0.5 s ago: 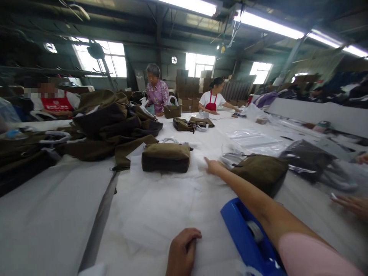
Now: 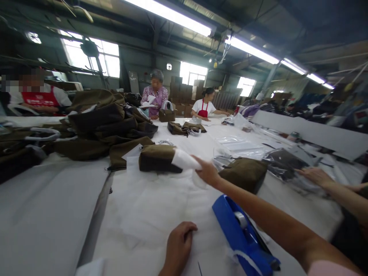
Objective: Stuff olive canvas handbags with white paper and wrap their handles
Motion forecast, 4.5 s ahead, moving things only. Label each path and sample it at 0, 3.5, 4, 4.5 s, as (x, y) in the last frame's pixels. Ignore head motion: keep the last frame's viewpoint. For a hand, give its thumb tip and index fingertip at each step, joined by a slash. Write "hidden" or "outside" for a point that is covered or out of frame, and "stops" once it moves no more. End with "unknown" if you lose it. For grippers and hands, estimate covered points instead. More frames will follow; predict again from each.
small white wrapping sheet: (186, 161) (136, 167) hidden hidden
olive canvas handbag with white-wrapped handles: (127, 152) (131, 150) (137, 114) (157, 83)
right hand: (198, 169)/(191, 156) (152, 152)/(155, 152) (152, 112)/(155, 115) (188, 77)/(187, 82)

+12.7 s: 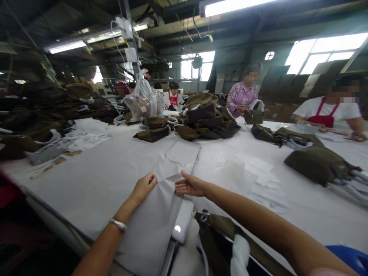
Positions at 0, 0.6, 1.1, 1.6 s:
large white paper sheet: (112, 188) (117, 184) (129, 200) (137, 209)
left hand: (158, 179)/(157, 183) (172, 183)/(177, 183) (168, 172)/(168, 166) (196, 192)/(197, 190)
right hand: (182, 171)/(175, 183) (179, 173)/(179, 176) (204, 188)/(203, 192) (194, 179)/(195, 181)

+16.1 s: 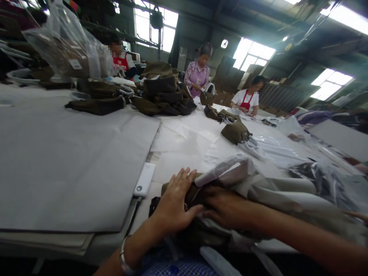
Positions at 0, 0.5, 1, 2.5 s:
olive canvas handbag with white-wrapped handles: (193, 203) (178, 202) (175, 199) (191, 206)
large white paper sheet: (265, 190) hidden hidden (266, 215)
left hand: (196, 199)/(193, 169) (197, 186)/(203, 171) (186, 182)/(192, 163) (212, 249)/(215, 251)

